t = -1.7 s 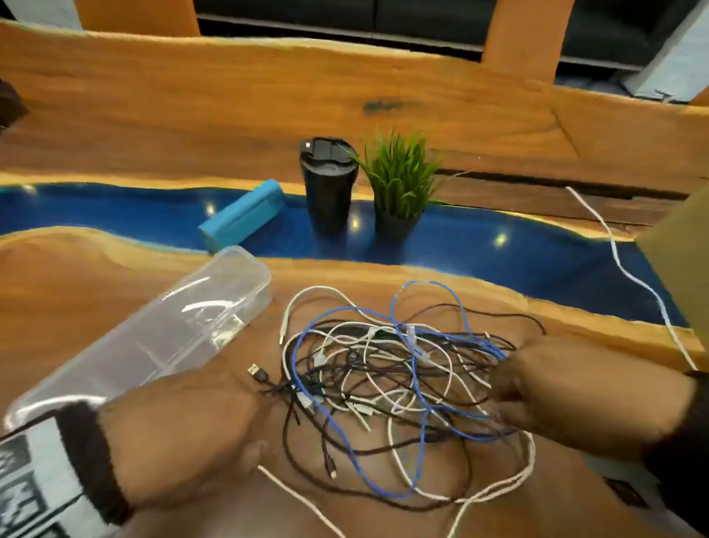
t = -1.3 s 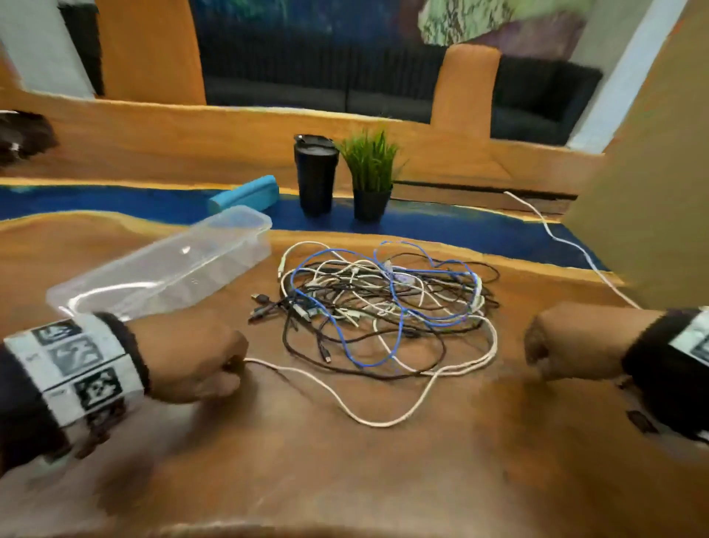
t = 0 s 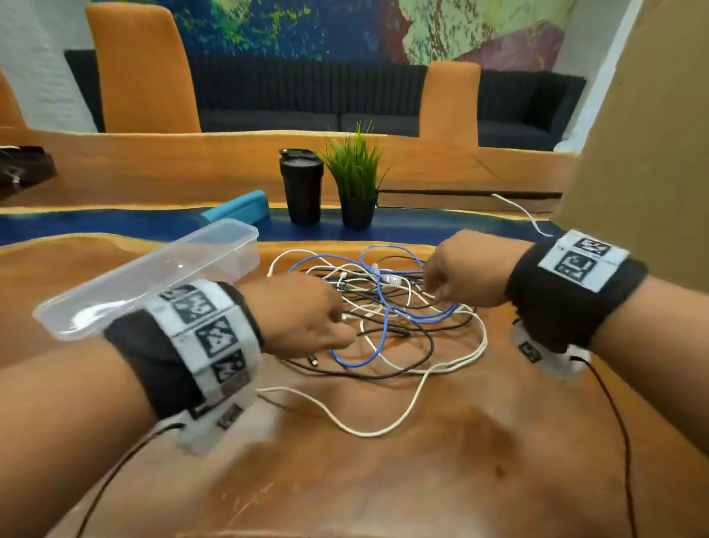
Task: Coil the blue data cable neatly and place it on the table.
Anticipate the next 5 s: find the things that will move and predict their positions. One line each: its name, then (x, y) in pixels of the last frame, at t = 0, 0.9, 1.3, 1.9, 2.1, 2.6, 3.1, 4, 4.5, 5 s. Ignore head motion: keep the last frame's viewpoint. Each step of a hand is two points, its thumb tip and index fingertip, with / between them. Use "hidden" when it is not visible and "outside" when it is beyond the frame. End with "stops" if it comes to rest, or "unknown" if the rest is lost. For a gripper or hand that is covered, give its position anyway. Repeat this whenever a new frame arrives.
blue data cable: (379, 297) (382, 107) (384, 126) (385, 139) (491, 136) (503, 134) (355, 128) (367, 13) (343, 90) (344, 50)
left hand: (354, 331)/(327, 330) outside (238, 59)/(253, 78) (252, 36)/(274, 55) (319, 92)/(310, 118) outside outside outside (347, 8)/(322, 34) outside
right hand: (436, 291)/(430, 292) (521, 13)/(516, 23) outside (513, 30)/(504, 35) outside outside (357, 129)/(367, 127) outside/(382, 8) (345, 72)/(356, 87) (361, 56)/(345, 68)

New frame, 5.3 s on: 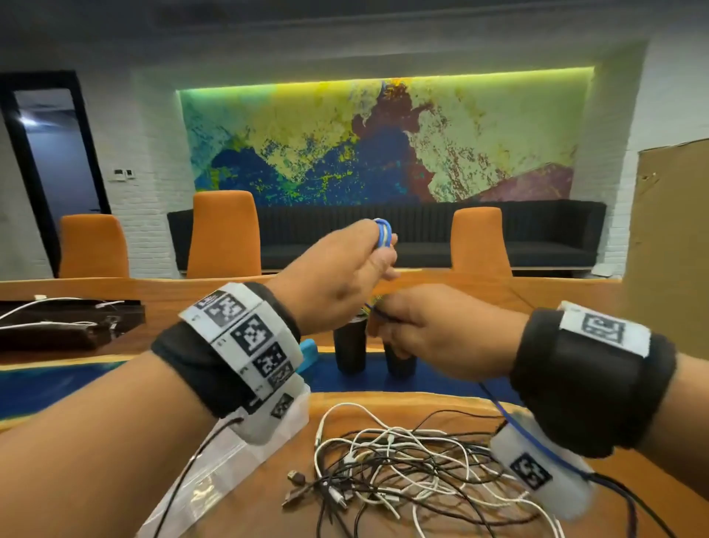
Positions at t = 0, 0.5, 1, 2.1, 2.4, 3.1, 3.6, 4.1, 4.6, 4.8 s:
blue data cable: (383, 246) (381, 270) (376, 264) (353, 264) (363, 287) (351, 286) (366, 288) (368, 284) (369, 300) (374, 296)
left hand: (395, 249)/(385, 260) (375, 279)/(374, 303) (380, 227)/(390, 249) (365, 223)/(374, 235) (360, 278)/(356, 307) (335, 260)/(345, 288) (356, 244)/(364, 264) (352, 252)/(362, 275) (369, 286)/(365, 306) (361, 275)/(367, 304)
right hand: (375, 324)/(371, 332) (411, 227)/(418, 234) (377, 322)/(379, 331) (367, 342)/(360, 342) (393, 277)/(408, 292) (390, 286)/(383, 286) (375, 260)/(352, 257) (376, 273)/(366, 235) (365, 339)/(364, 354) (391, 284)/(385, 293)

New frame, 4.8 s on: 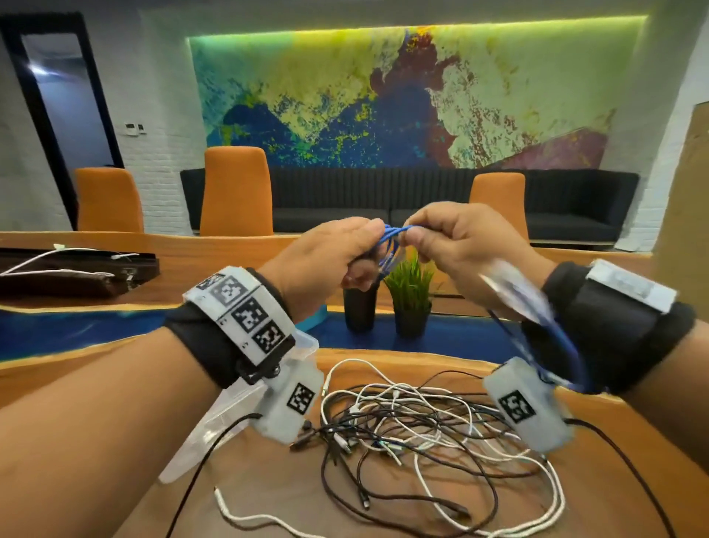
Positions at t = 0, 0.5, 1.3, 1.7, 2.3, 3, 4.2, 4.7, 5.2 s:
blue data cable: (388, 246) (391, 291) (385, 303) (310, 265) (398, 294) (424, 305) (412, 293) (390, 276) (370, 261)
left hand: (375, 224)/(380, 254) (381, 251)/(389, 272) (365, 280)/(381, 287) (280, 246)/(296, 252) (370, 278)/(381, 294) (397, 283)/(416, 299) (386, 280)/(400, 287) unknown
right hand: (406, 235)/(400, 244) (395, 261)/(375, 260) (396, 284)/(381, 274) (422, 327)/(410, 328) (498, 269)/(488, 262) (439, 297)/(416, 287) (405, 334)/(399, 291) unknown

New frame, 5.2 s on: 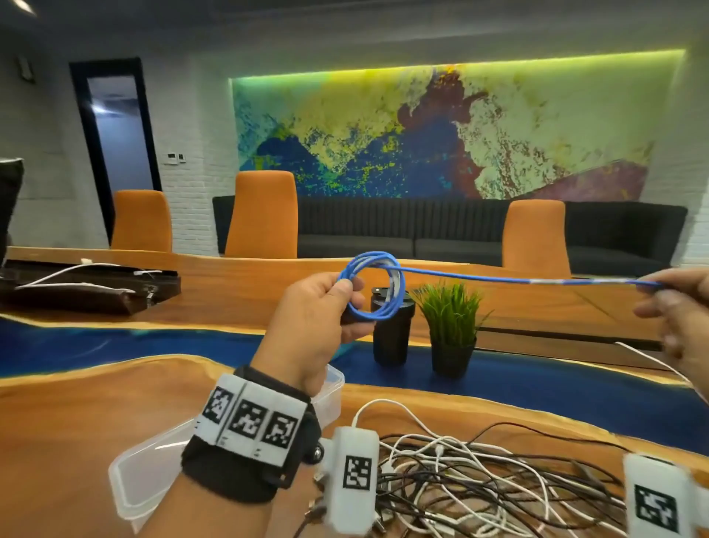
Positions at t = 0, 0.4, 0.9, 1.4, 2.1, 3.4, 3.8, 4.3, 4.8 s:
blue data cable: (423, 275) (403, 261) (478, 307) (517, 321) (318, 246) (457, 341) (484, 361) (482, 373) (485, 358)

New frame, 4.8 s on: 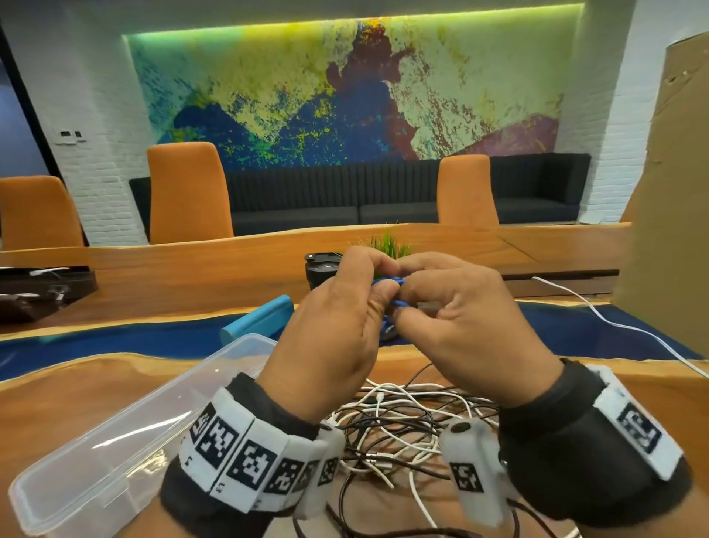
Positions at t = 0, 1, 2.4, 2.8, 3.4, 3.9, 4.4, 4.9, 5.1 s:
blue data cable: (393, 302) (392, 310) (389, 335) (414, 336) (410, 334) (411, 316) (424, 332) (418, 306) (426, 295)
left hand: (394, 280)/(398, 272) (372, 272)/(390, 273) (391, 339)/(417, 276) (407, 317)/(402, 317) (402, 313)/(409, 295) (405, 292)/(407, 269) (421, 315)/(422, 296) (409, 306)/(402, 275) (390, 291)/(394, 266)
right hand: (393, 306)/(397, 324) (414, 276)/(397, 278) (404, 301)/(386, 303) (439, 275)/(432, 271) (418, 285)/(401, 286) (431, 279)/(409, 294) (422, 327)/(426, 325) (431, 294)/(420, 294) (439, 279)/(428, 287)

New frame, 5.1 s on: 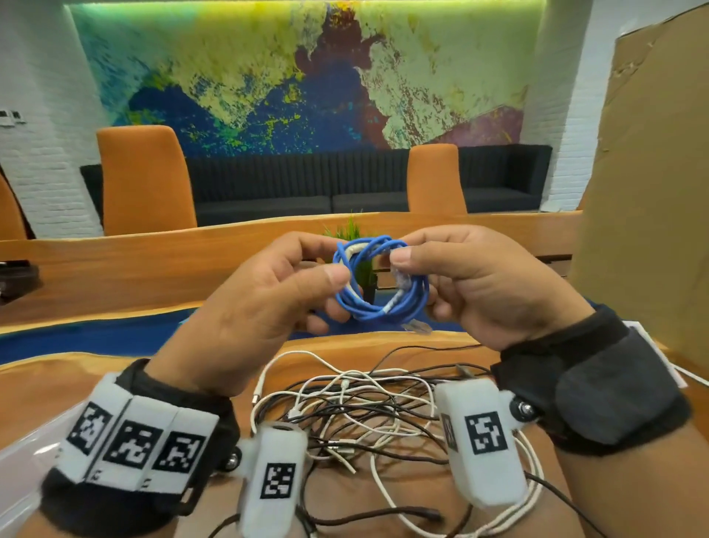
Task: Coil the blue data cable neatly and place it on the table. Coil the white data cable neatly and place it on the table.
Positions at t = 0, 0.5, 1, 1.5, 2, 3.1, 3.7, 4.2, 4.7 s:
blue data cable: (381, 280) (540, 317) (554, 395) stops
white data cable: (393, 438) (393, 438) (393, 438) (393, 438) (393, 438) (393, 438) (393, 438) outside (450, 461)
left hand: (340, 275)/(349, 250) (413, 419)/(408, 386) outside/(397, 495) (293, 505)/(318, 477) (248, 454)/(279, 440) outside (298, 484)/(319, 460) (272, 480)/(300, 437) (290, 431)/(299, 390)
right hand: (393, 263)/(384, 272) (543, 305)/(547, 310) (560, 345)/(563, 345) (408, 388)/(411, 392) (381, 460)/(380, 448) (459, 511)/(434, 491) (390, 368)/(382, 371) (319, 318)/(322, 327) (373, 82)/(349, 82)

